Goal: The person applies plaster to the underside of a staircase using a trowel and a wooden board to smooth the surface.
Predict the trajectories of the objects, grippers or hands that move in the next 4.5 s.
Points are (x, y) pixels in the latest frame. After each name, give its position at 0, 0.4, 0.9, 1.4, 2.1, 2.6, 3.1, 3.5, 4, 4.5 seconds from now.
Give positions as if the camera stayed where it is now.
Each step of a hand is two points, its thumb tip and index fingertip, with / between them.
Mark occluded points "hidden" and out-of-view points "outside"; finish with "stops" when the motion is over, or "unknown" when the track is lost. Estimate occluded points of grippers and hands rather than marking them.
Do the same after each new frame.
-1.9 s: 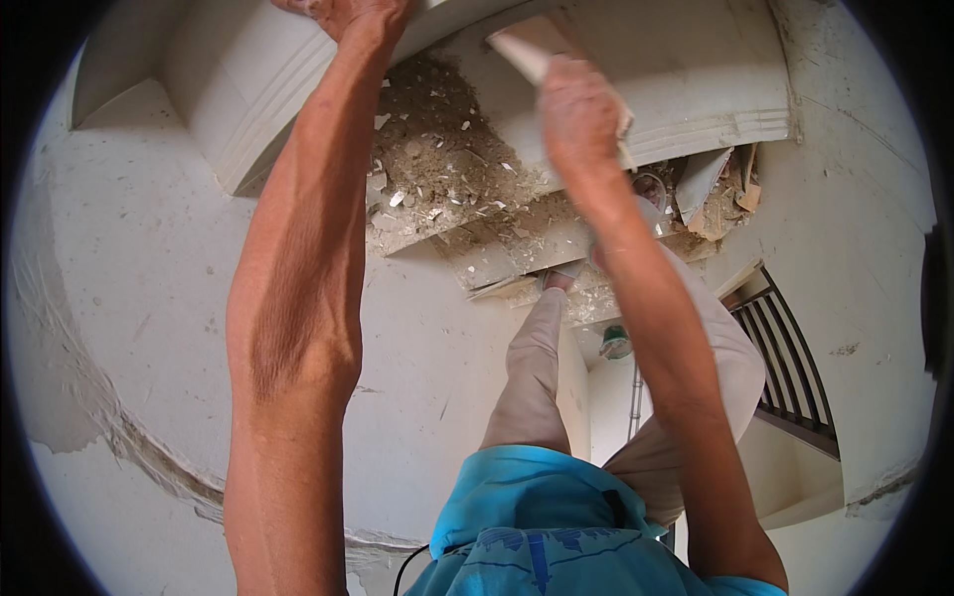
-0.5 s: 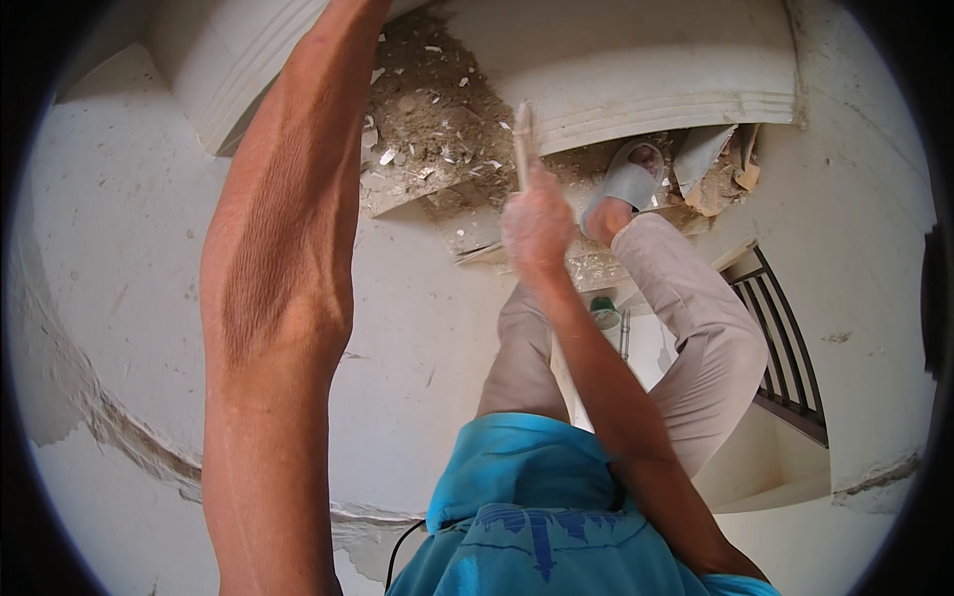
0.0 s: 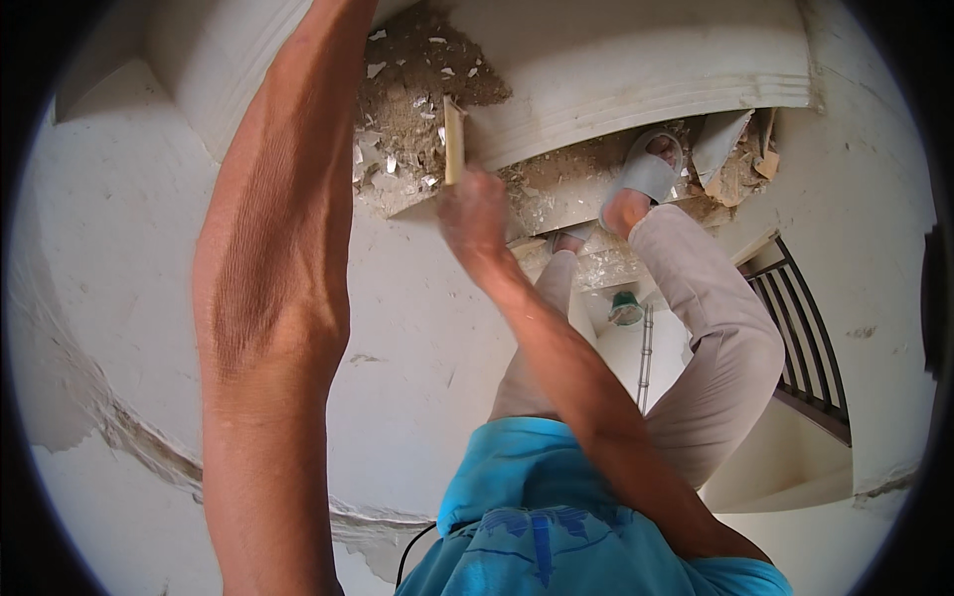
wooden board: (453, 142) (479, 97) (441, 51) (574, 41) (541, 47) (567, 36) (714, 40) (745, 36) (747, 62) hidden
right hand: (452, 183)/(455, 169) (485, 144)/(489, 118) (456, 105)/(460, 93) (632, 84)/(619, 75) (575, 102)/(580, 68) (612, 75)/(602, 46) (728, 81)/(729, 58) (766, 80)/(759, 52) (754, 78)/(752, 63) (741, 52)/(741, 57)

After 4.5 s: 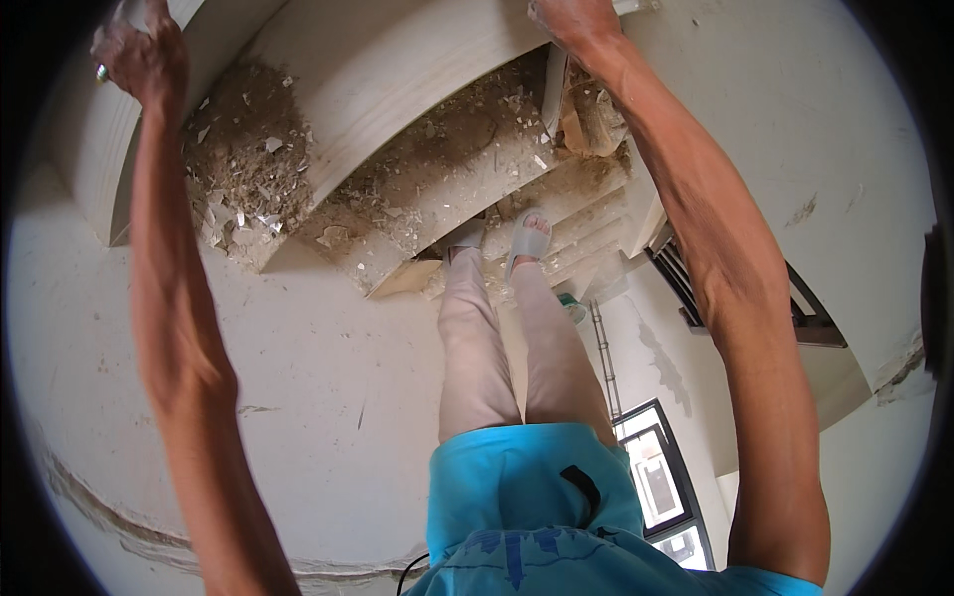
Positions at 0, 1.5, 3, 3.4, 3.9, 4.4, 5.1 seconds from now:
wooden board: hidden (580, 392) (576, 374) (549, 377) (527, 374) (529, 360) (591, 353)
small broken tile with reddish back: (553, 89) (511, 58) (334, 179) (388, 127) (550, 176) (610, 231) (610, 231)
right hand: outside (583, 409)/(581, 404) (575, 394)/(576, 386) (540, 396)/(543, 387) (522, 386)/(525, 381) (524, 375)/(528, 370) (580, 371)/(581, 367)

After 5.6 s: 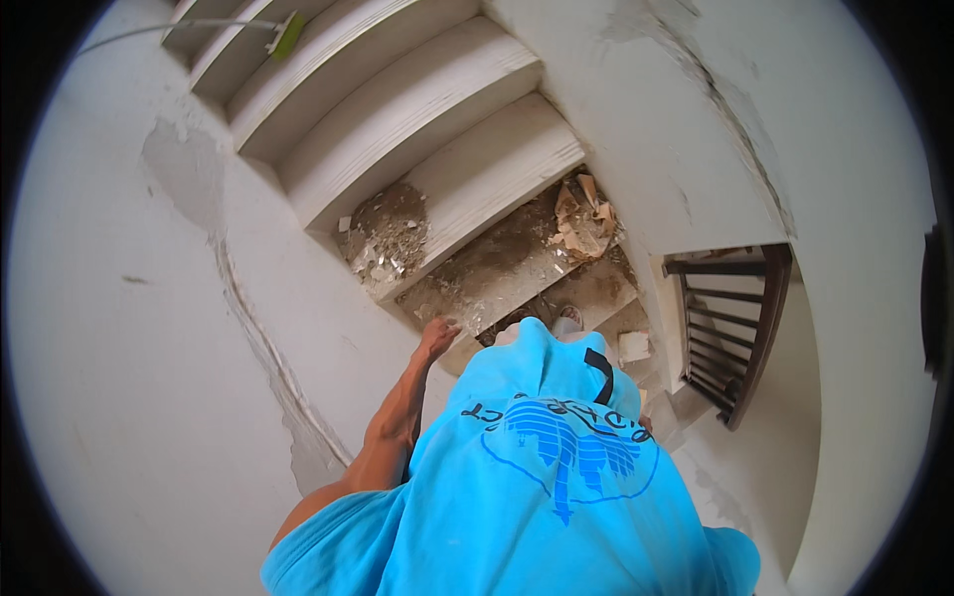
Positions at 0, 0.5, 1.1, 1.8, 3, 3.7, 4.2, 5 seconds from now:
wooden board: hidden hidden hidden hidden (586, 254) (629, 255) (656, 305) (657, 337)
left hand: (460, 330)/(455, 322) (466, 327)/(463, 326) (463, 321)/(459, 319) (467, 319)/(463, 317) (547, 316)/(547, 312) (551, 327)/(557, 324) (575, 271)/(563, 270) (574, 231)/(573, 228)
right hand: (635, 409)/(637, 408) (644, 368)/(647, 367) (642, 333)/(646, 332) (655, 326)/(658, 324) (606, 255)/(598, 249) (636, 262)/(635, 255) (662, 313)/(663, 311) (663, 344)/(662, 344)

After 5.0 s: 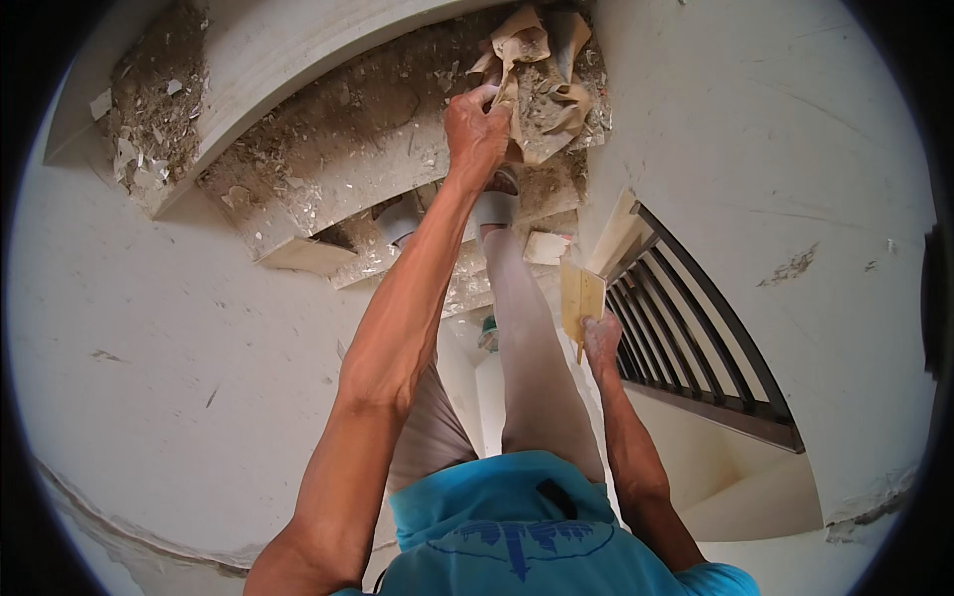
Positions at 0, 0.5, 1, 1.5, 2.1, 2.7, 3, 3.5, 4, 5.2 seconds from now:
wooden board: (581, 302) (574, 290) (603, 206) (601, 156) (592, 194) (569, 203) (573, 209) (581, 230) (613, 135) (566, 52)
crumpled brown paper: (537, 89) (420, 86) (292, 122) (373, 154) (283, 153) (298, 178) stops
large dirty tile slab: hidden (558, 97) (558, 97) (558, 97) (558, 97) (558, 97) (547, 96) (501, 87) (401, 111) (382, 138)
left hand: (505, 106)/(506, 97) (395, 138)/(401, 125) (236, 190)/(233, 172) (417, 204)/(397, 191) (287, 191)/(268, 189) (461, 179)/(451, 165) (516, 146)/(518, 149) (480, 148)/(468, 145) (372, 189)/(364, 184) (392, 208)/(379, 209)
right hand: (586, 320)/(585, 314) (581, 307)/(580, 300) (603, 232)/(607, 216) (597, 175)/(603, 158) (590, 214)/(594, 204) (581, 207)/(582, 196) (584, 226)/(588, 204) (586, 252)/(586, 239) (606, 165)/(613, 147) (563, 80)/(567, 64)

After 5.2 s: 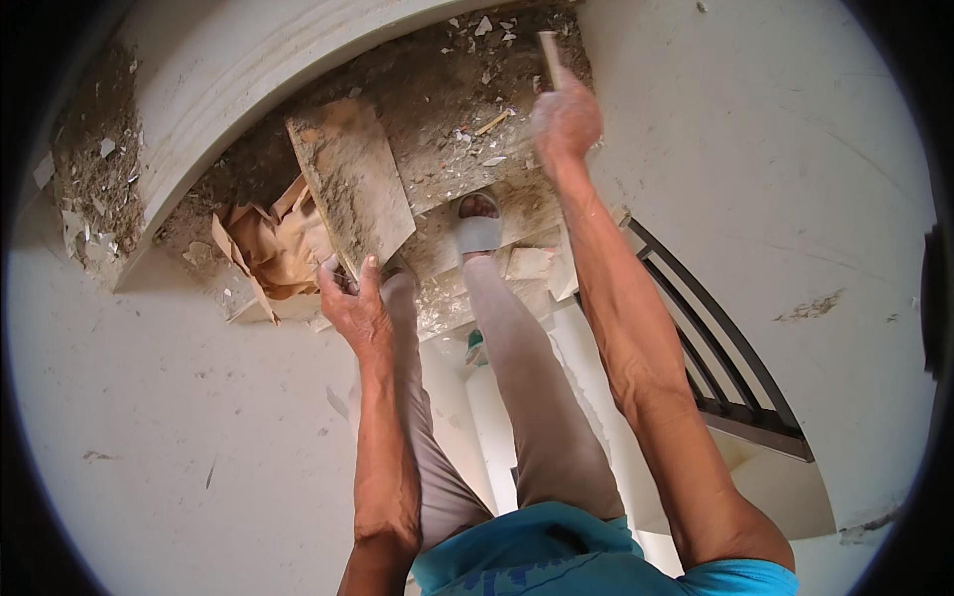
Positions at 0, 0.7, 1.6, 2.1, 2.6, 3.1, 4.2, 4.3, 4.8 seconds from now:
wooden board: (552, 61) (561, 60) (581, 24) (541, 40) (417, 63) (540, 54) (522, 108) (542, 111) (466, 140)
large dirty tile slab: (350, 185) (350, 186) (349, 183) (344, 184) (325, 204) stops
left hand: (370, 259)/(355, 260) (368, 254)/(355, 257) (359, 253)/(354, 255) (348, 253)/(347, 255) (328, 280)/(329, 281) (331, 278)/(330, 283) (329, 276)/(329, 278) stops
right hand: (550, 93)/(552, 74) (578, 73)/(577, 61) (577, 50)/(579, 39) (560, 69)/(550, 54) (448, 91)/(435, 83) (554, 85)/(548, 73) (538, 151)/(515, 106) (567, 156)/(551, 107) (483, 182)/(479, 140)

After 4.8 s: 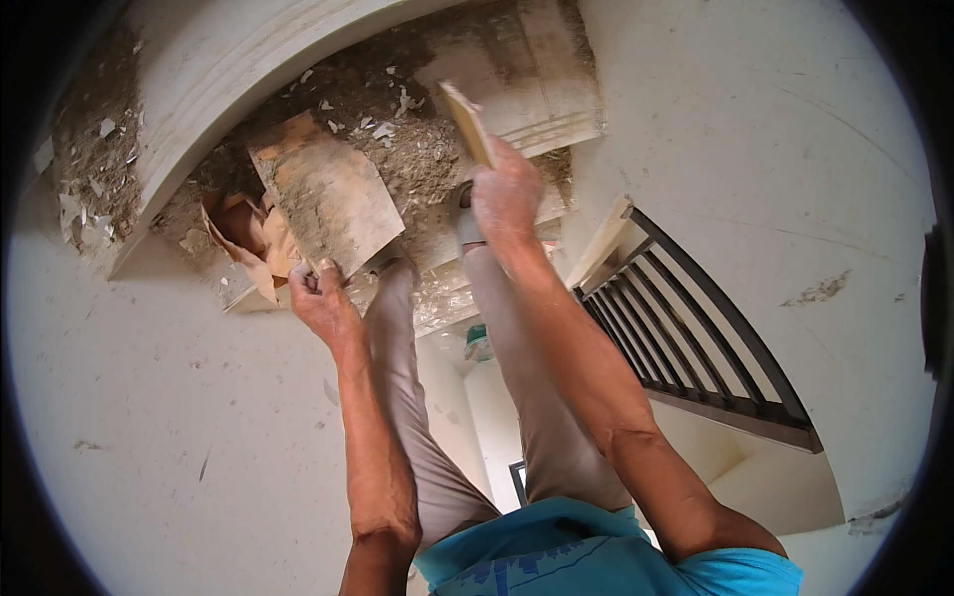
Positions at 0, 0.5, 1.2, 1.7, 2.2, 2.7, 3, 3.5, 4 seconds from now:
wooden board: (467, 125) (600, 54) (564, 27) (569, 66) (477, 33) (498, 32) (508, 38) (532, 24) (548, 39)
right hand: (483, 167)/(479, 125) (604, 88)/(606, 68) (579, 60)/(576, 43) (573, 57)/(576, 54) (494, 19)/(513, 29) (517, 20)/(537, 35) (519, 23)/(534, 30) (551, 23)/(568, 31) (561, 32)/(577, 39)

